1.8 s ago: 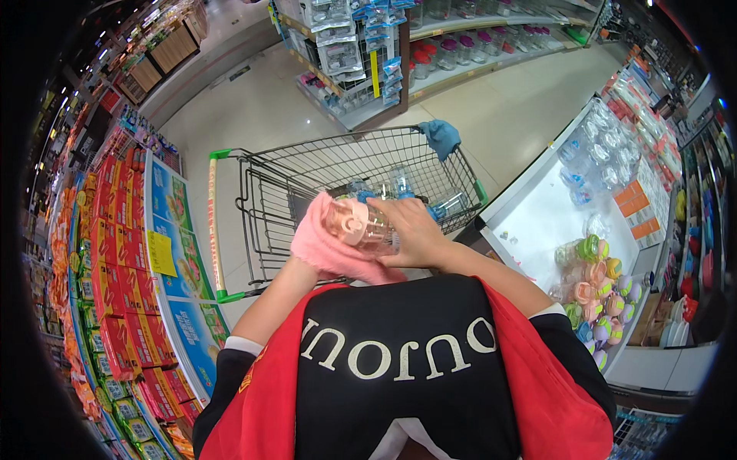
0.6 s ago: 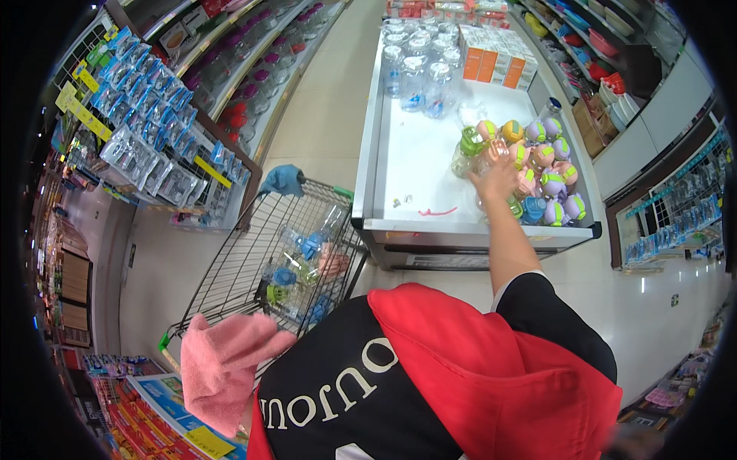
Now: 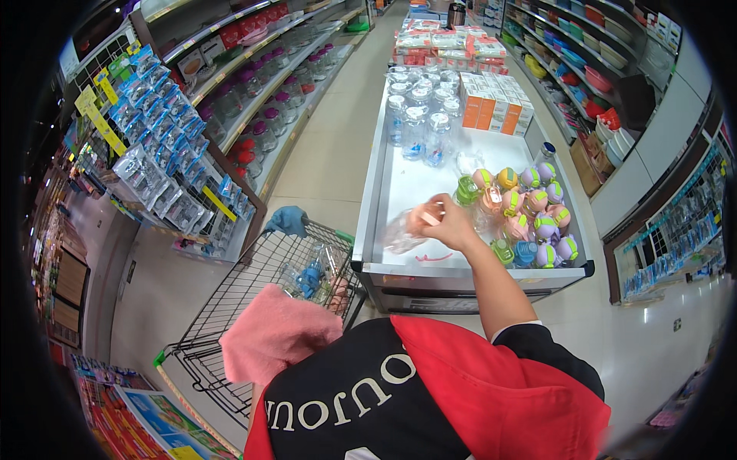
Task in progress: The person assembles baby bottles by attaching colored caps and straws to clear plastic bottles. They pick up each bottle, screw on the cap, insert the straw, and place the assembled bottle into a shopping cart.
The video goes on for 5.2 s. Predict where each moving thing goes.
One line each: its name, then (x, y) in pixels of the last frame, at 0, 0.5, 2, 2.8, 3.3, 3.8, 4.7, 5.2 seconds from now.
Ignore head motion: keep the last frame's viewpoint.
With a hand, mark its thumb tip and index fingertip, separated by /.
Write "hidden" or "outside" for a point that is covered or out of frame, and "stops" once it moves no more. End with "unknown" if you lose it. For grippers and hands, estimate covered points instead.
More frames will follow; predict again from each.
pink cloth: (276, 333) (290, 336) (257, 341) (222, 361) (230, 357) (201, 373) (241, 351) (280, 323)
clear bottle with peach cap: (412, 227) (291, 289) (289, 301) (279, 312) (293, 309) (311, 282) (296, 287) (296, 287)
clear bottle with green cap: (499, 251) (499, 251) (499, 251) (499, 251) (499, 251) (499, 251) (488, 255) (313, 282)
left hand: (285, 307)/(297, 301) (256, 302)/(287, 287) (290, 308)/(278, 283) (270, 340)/(235, 292) (255, 327)/(246, 297) (178, 372)/(181, 341) (236, 382)/(239, 377) (270, 290)/(288, 280)
right hand: (422, 231)/(434, 204) (297, 291)/(290, 231) (311, 320)/(286, 276) (312, 274)/(292, 313) (320, 282)/(298, 277) (318, 291)/(305, 263) (491, 262)/(505, 224) (335, 305)/(322, 234)

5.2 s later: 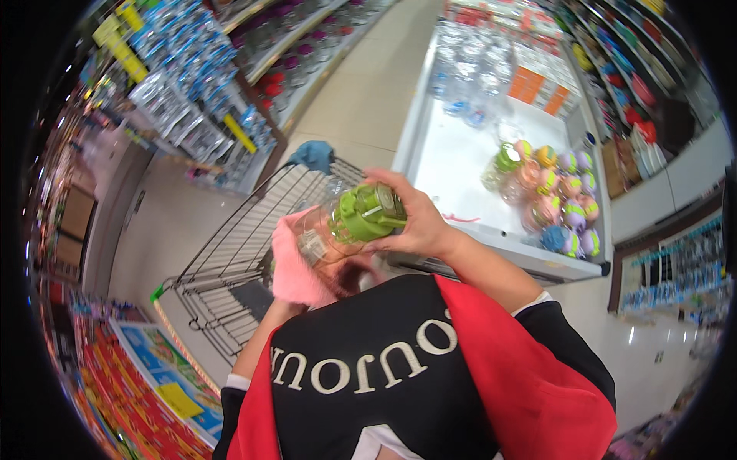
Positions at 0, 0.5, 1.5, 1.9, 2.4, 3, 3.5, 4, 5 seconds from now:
pink cloth: (299, 264) (268, 276) (238, 290) (269, 278) (279, 238) (316, 232) (278, 245) (269, 209) (345, 169)
clear bottle with green cap: (351, 222) (267, 255) (277, 261) (334, 233) (372, 208) (346, 222) (341, 233) (337, 240) (337, 240)
clear bottle with green cap: (502, 166) (502, 166) (502, 166) (502, 166) (502, 166) (502, 166) (500, 163) (487, 158) (380, 185)
left hand: (295, 226)/(315, 216) (303, 248)/(289, 225) (265, 252)/(219, 228) (323, 283)/(291, 224) (370, 219)/(354, 210) (312, 200)/(321, 194) (281, 221)/(281, 225) (274, 181)/(261, 190) (362, 158)/(370, 155)
right hand: (367, 252)/(367, 169) (326, 256)/(303, 214) (342, 292)/(340, 209) (379, 234)/(365, 189) (421, 184)/(389, 192) (387, 234)/(372, 164) (490, 160)/(513, 151) (480, 163)/(501, 150) (389, 211)/(379, 167)

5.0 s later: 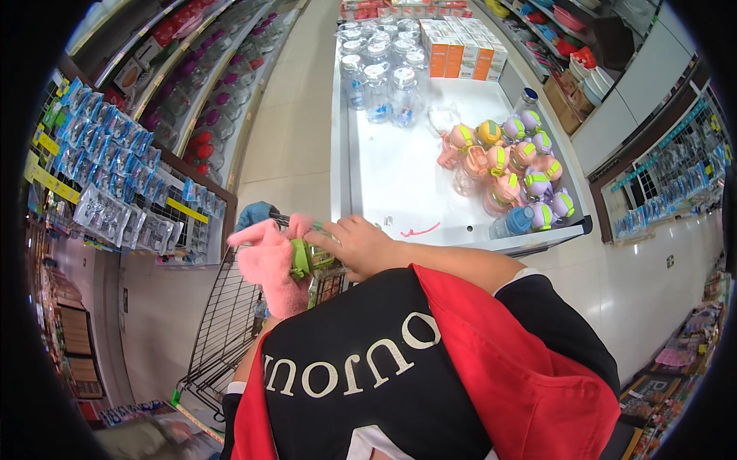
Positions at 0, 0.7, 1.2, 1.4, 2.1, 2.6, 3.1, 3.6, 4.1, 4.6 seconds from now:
pink cloth: (272, 262) (258, 290) (221, 301) (228, 313) (248, 317) (255, 332) (248, 330) (240, 334) (248, 300) (245, 298)
clear bottle with green cap: (316, 256) (303, 254) (307, 248) (307, 256) (299, 268) (276, 284) (254, 289) (276, 324) stops
clear bottle with blue cap: (512, 223) (512, 223) (512, 223) (512, 223) (512, 223) (512, 223) (508, 221) (446, 179) (314, 260) (320, 256)
left hand: (282, 247)/(292, 233) (238, 251)/(257, 257) (250, 259)/(231, 230) (226, 267)/(233, 254) (233, 276)/(246, 271) (242, 301)/(257, 297) (220, 308)/(228, 294) (224, 309)/(229, 308) (308, 280)/(258, 225) (254, 253)/(261, 247)
right hand: (338, 270)/(308, 235) (326, 266)/(320, 221) (350, 210)/(325, 234) (343, 229)/(325, 216) (338, 285)/(299, 242) (501, 206)/(520, 176) (510, 228)/(524, 199) (478, 179)/(458, 174) (350, 215)/(331, 222) (348, 221)/(333, 216)

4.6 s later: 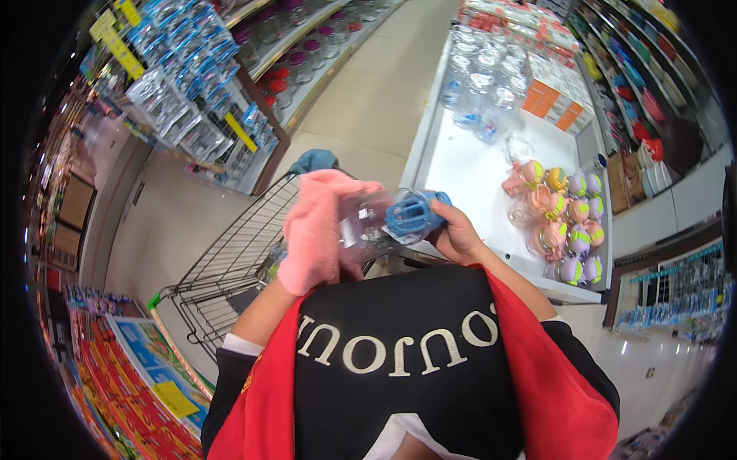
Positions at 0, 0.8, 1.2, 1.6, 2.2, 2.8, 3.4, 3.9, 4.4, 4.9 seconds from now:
pink cloth: (313, 228) (344, 217) (336, 226) (326, 275) (330, 330) (247, 393) (271, 371) (256, 356) (231, 334) (218, 304)
clear bottle with blue cap: (389, 221) (362, 229) (335, 230) (340, 263) (347, 292) (342, 303) (304, 292) stops
red, white and yellow price tag: hidden hidden hidden hidden hidden (429, 258) (429, 258) (429, 258) (437, 263) (449, 263)
left hand: (349, 186)/(350, 186) (394, 242)/(391, 205) (389, 236)/(365, 200) (378, 281)/(356, 247) (342, 307)/(344, 299) (275, 393)/(248, 369) (290, 346)/(298, 344) (269, 346)/(272, 330) (245, 331)/(254, 319) (203, 296)/(204, 290)
right hand: (434, 199)/(417, 189) (384, 240)/(380, 191) (381, 270)/(376, 215) (394, 275)/(392, 245) (385, 329)/(392, 284) (356, 390)/(367, 357) (319, 300)/(315, 268) (436, 258)/(428, 256) (449, 258)/(449, 262) (467, 259)/(464, 266)

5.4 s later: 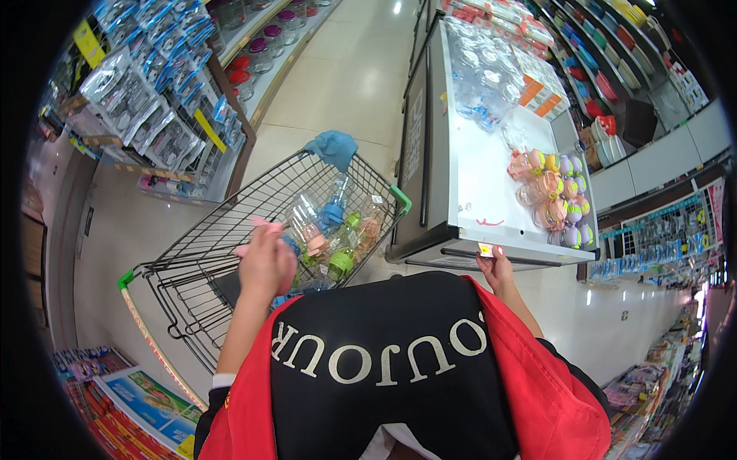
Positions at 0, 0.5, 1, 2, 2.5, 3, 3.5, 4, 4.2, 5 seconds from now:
pink cloth: (260, 239) (411, 225) (413, 227) (371, 242) (302, 261) (311, 269) (318, 258) (319, 261) (317, 265) (351, 237)
red, white and yellow price tag: (489, 250) (487, 250) (497, 244) (381, 208) (244, 238) (254, 258) (264, 242) (266, 247) (261, 253) (352, 183)
red, white and yellow price tag: hidden hidden hidden hidden (437, 116) (441, 115) (444, 113) (444, 115) (447, 118) (350, 159)
left hand: (281, 246)/(280, 234) (462, 246)/(475, 227) (452, 244)/(466, 229) (354, 224)/(358, 221) (247, 260)/(250, 254) (262, 284)/(263, 279) (270, 270)/(270, 263) (273, 276)/(273, 268) (269, 280)/(267, 272) (333, 209)/(341, 200)
right hand: (495, 246)/(487, 245) (487, 248)/(480, 250) (485, 242)/(482, 244) (482, 236)/(473, 246) (436, 116)/(439, 114) (433, 102)/(434, 103) (438, 97)/(447, 96) (443, 97)/(445, 107) (456, 104)/(452, 113) (375, 191)/(368, 183)

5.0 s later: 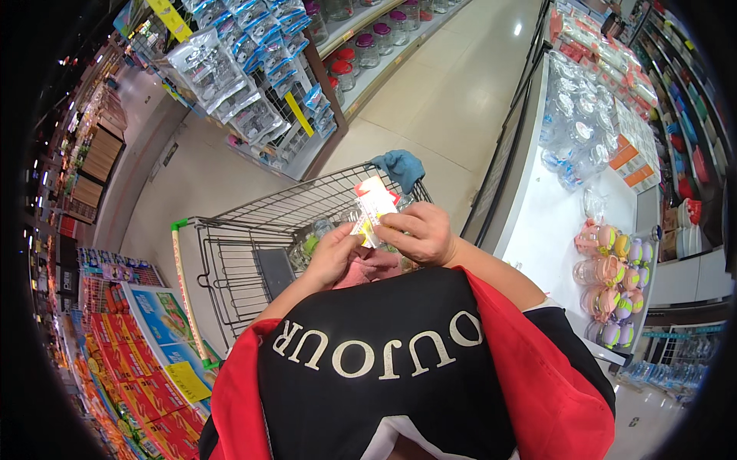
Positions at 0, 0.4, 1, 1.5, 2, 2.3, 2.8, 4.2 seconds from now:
pink cloth: (368, 268) (332, 274) (320, 288) (301, 292) (313, 293) (304, 282) (323, 294) (347, 273)
red, white and yellow price tag: (368, 224) (326, 223) (351, 268) (353, 283) (348, 286) (348, 265) (350, 271) (341, 252)
red, white and yellow price tag: (375, 200) (350, 229) (335, 249) (327, 270) (335, 273) (324, 244) (340, 254) (357, 249)
left hand: (360, 237)/(372, 230) (315, 238)/(315, 238) (324, 254)/(336, 256) (321, 246)/(331, 268) (332, 267)/(331, 265) (290, 225)/(320, 248) (342, 267)/(339, 265) (333, 242)/(330, 244)
right hand: (392, 238)/(383, 229) (362, 230)/(370, 222) (345, 234)/(347, 229) (344, 266)/(340, 266) (345, 264)/(363, 262) (366, 249)/(362, 245) (345, 250)/(353, 239) (388, 269)/(392, 262)

